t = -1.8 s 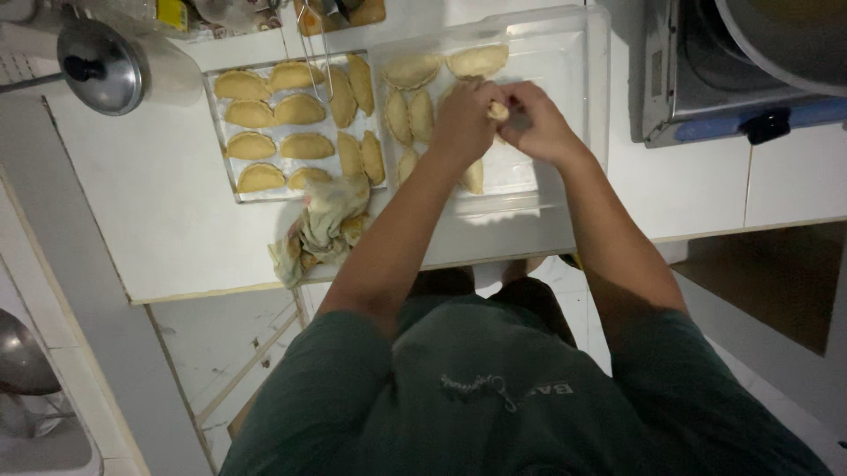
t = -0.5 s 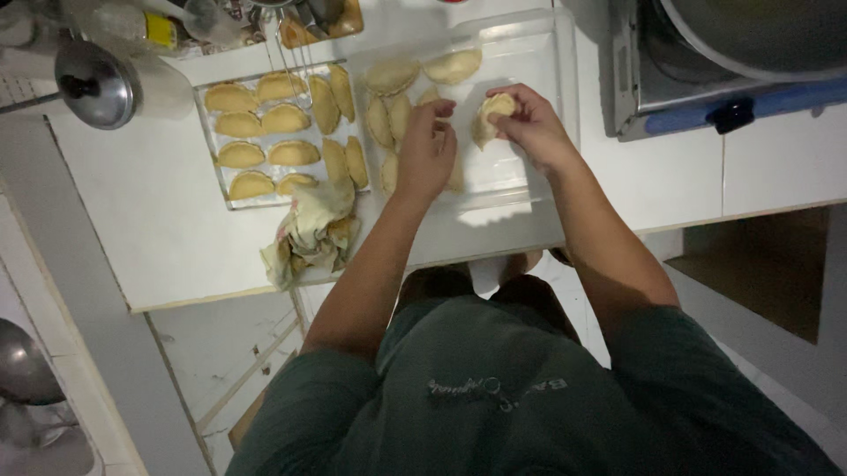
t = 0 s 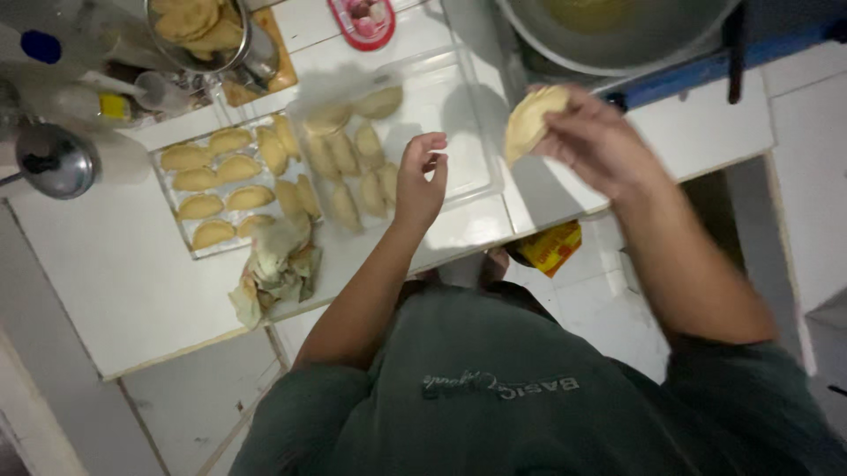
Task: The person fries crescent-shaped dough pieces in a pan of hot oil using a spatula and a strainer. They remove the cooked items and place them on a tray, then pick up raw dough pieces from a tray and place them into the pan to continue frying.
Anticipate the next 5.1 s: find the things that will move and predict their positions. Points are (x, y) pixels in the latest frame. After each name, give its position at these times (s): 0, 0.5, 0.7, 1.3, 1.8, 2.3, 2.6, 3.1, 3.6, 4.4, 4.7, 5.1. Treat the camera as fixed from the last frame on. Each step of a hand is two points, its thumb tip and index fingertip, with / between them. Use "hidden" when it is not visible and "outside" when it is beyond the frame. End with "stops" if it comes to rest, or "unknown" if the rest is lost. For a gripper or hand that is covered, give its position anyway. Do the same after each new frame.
crescent-shaped dough piece: (532, 120) outside outside (562, 17) stops
crescent-shaped dough piece: (369, 147) (369, 147) (369, 147) (369, 147) (369, 147) (369, 147) (369, 147) (369, 147) (351, 157) (350, 163) (349, 167) (332, 178)
left hand: (445, 155)/(444, 136) (516, 107)/(521, 82) (518, 109)/(523, 80) (497, 123)/(503, 95) (361, 193)/(346, 169) (344, 216)/(339, 193) (351, 211)/(350, 192) (341, 204)/(339, 186) (334, 200)/(334, 184) (350, 171)/(337, 145) (340, 171)/(338, 156) (313, 178)/(313, 156)
right hand: (551, 113)/(533, 93) outside outside (676, 16)/outside (407, 179)/(402, 169) (374, 203)/(377, 168) (372, 207)/(375, 177) (367, 208)/(374, 181) (350, 164)/(358, 142) (346, 175)/(344, 150) (342, 181)/(342, 163) (324, 186)/(324, 173)

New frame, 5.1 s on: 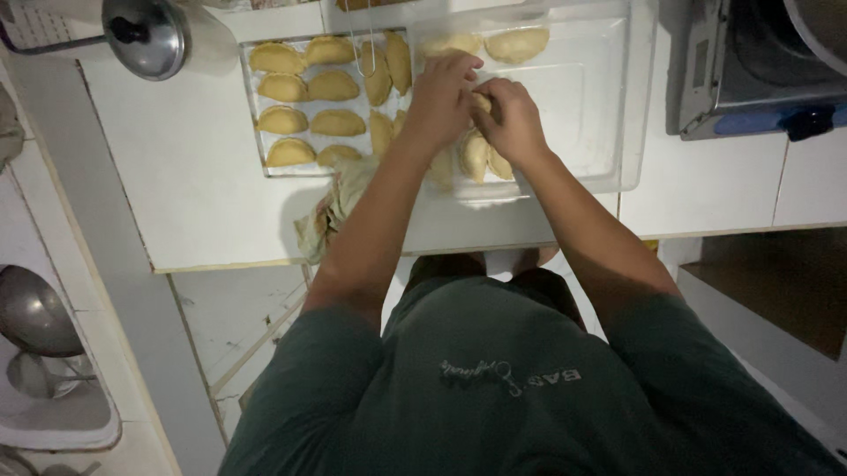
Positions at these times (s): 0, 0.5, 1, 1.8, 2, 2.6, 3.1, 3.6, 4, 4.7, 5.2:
crescent-shaped dough piece: (480, 102) (509, 92) outside outside outside stops
crescent-shaped dough piece: (500, 163) (500, 163) (500, 163) (500, 163) (500, 163) (500, 163) (500, 163) (500, 163) (500, 163) (500, 163) (574, 140)
left hand: (465, 98)/(477, 69) (444, 121)/(462, 81) (642, 116)/(680, 82) (743, 103)/(790, 67) (748, 105)/(797, 69) (601, 122)/(614, 91) (514, 160)/(515, 135) (511, 169)/(517, 142) (524, 172)/(533, 146) (547, 128)/(555, 97) (572, 122)/(564, 103)
right hand: (475, 111)/(480, 94) (515, 80)/(517, 79) (827, 100)/(821, 66) outside outside (722, 164)/(720, 141) (561, 208)/(560, 187) (574, 215)/(570, 199) outside (572, 147)/(585, 117) (565, 157)/(585, 131)

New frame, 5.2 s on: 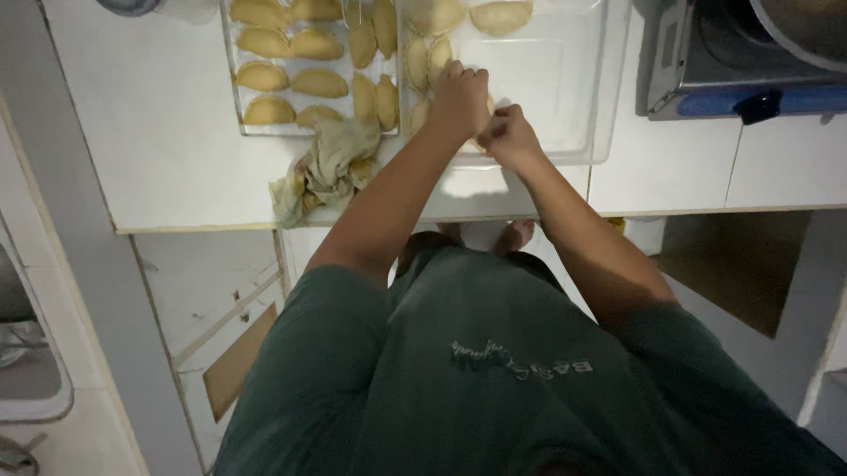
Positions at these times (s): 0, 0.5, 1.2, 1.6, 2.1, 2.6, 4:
crescent-shaped dough piece: (486, 122) (481, 122) (443, 132) (443, 139) (472, 120) (575, 118) (820, 238)
left hand: (486, 104)/(479, 85) (471, 118)/(480, 100) (429, 123)/(444, 98) (428, 129)/(441, 102) (468, 128)/(469, 111) (550, 106)/(549, 92) (644, 179)/(639, 137)
right hand: (479, 139)/(500, 113) (476, 139)/(492, 100) (449, 147)/(450, 117) (457, 133)/(453, 114) (487, 113)/(482, 95) (574, 102)/(574, 73) (831, 87)/(743, 49)

